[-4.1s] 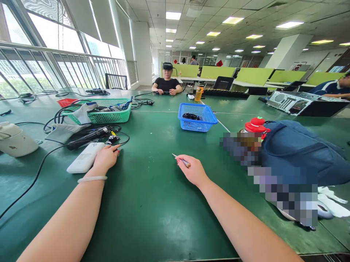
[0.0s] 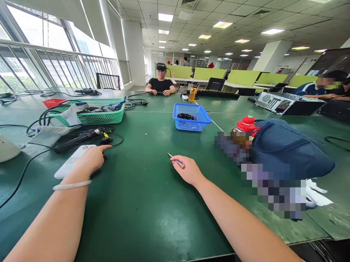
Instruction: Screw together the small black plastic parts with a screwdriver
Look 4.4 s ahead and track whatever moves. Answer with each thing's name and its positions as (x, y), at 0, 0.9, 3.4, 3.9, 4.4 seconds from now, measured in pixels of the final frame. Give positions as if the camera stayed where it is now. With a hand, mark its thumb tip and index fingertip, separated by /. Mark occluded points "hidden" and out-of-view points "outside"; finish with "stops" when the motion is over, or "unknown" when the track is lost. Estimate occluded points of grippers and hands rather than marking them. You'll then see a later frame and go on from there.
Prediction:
left hand: (102, 154)/(109, 146) (106, 150)/(109, 142) (111, 148)/(103, 150) unknown

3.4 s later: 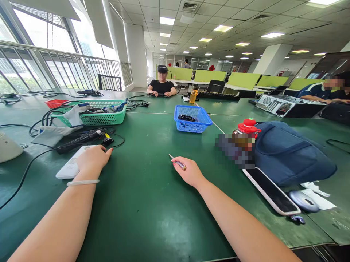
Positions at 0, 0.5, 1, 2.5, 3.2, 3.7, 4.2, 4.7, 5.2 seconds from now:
small black plastic part: hidden hidden hidden (110, 151) (109, 152) (107, 151) (106, 150) (108, 152) (126, 152)

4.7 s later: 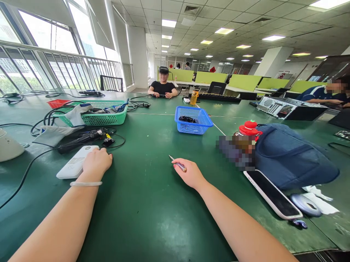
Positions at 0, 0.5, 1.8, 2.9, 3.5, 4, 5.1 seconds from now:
small screwdriver: (179, 164) (178, 165) (190, 165) (172, 178) (168, 183) (169, 182) (187, 163)
small black plastic part: (108, 152) (126, 153) (160, 169) (157, 164) stops
left hand: (111, 154)/(105, 153) (129, 155)/(129, 151) (163, 173)/(163, 167) (158, 166)/(160, 159) (156, 166)/(161, 159) (157, 166)/(161, 159) (158, 168)/(162, 160)
right hand: (175, 166)/(171, 165) (175, 166)/(171, 165) (181, 159)/(184, 170) (167, 179)/(165, 179) (166, 184)/(164, 184) (166, 183)/(166, 184) (185, 160)/(179, 166)

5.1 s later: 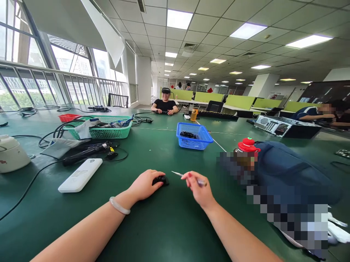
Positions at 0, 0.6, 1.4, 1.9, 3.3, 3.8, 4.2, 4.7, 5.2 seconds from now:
small screwdriver: (190, 178) (198, 169) (182, 172) (175, 184) (175, 186) (173, 185) (176, 182) (175, 188) (170, 194)
left hand: (161, 183)/(165, 175) (160, 180)/(161, 174) (158, 183)/(159, 176) (156, 185)/(162, 177) (155, 186)/(159, 176) (154, 184)/(159, 175) (156, 182)/(158, 167) (158, 189)/(165, 178) (158, 187)/(165, 178)
right hand: (189, 174)/(183, 181) (214, 161)/(200, 167) (192, 167)/(188, 172) (185, 172)/(176, 181) (166, 187)/(170, 188) (167, 184)/(170, 186) (175, 177)/(172, 182) (169, 184)/(169, 191) (164, 191)/(163, 198)

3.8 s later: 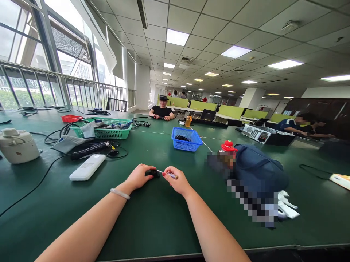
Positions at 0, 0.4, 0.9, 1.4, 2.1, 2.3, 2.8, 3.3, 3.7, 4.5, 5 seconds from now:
small screwdriver: (168, 174) (170, 171) (170, 176) (165, 180) (155, 191) (158, 189) (168, 177) (159, 187) (161, 185) (167, 179) (167, 178)
left hand: (152, 176)/(156, 169) (154, 174)/(155, 163) (155, 179)/(162, 171) (156, 178)/(161, 172) (156, 183)/(165, 170) (156, 183)/(164, 172) (160, 181)/(163, 177) (154, 183)/(163, 176) (155, 181)/(160, 181) (154, 184)/(156, 178) (155, 183)/(157, 174)
right hand: (163, 173)/(166, 176) (170, 166)/(167, 172) (164, 172)/(164, 178) (161, 177)/(160, 183) (149, 189)/(152, 193) (151, 184)/(154, 191) (164, 171)/(164, 182) (153, 183)/(155, 189) (156, 180)/(161, 189) (159, 176)/(163, 182) (160, 175)/(163, 181)

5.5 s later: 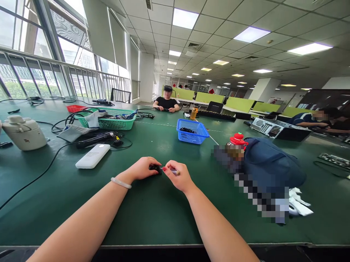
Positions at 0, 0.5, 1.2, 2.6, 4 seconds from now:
small screwdriver: (172, 171) (169, 172) (166, 173) (157, 177) (169, 166)
left hand: (159, 172)/(161, 167) (160, 169)/(162, 167) (158, 170)/(161, 165) (153, 167)/(160, 159) (157, 168)/(160, 163)
right hand: (163, 168)/(167, 174) (162, 168)/(164, 174) (158, 170)/(159, 175) (154, 179)/(155, 180) (162, 165)/(163, 168)

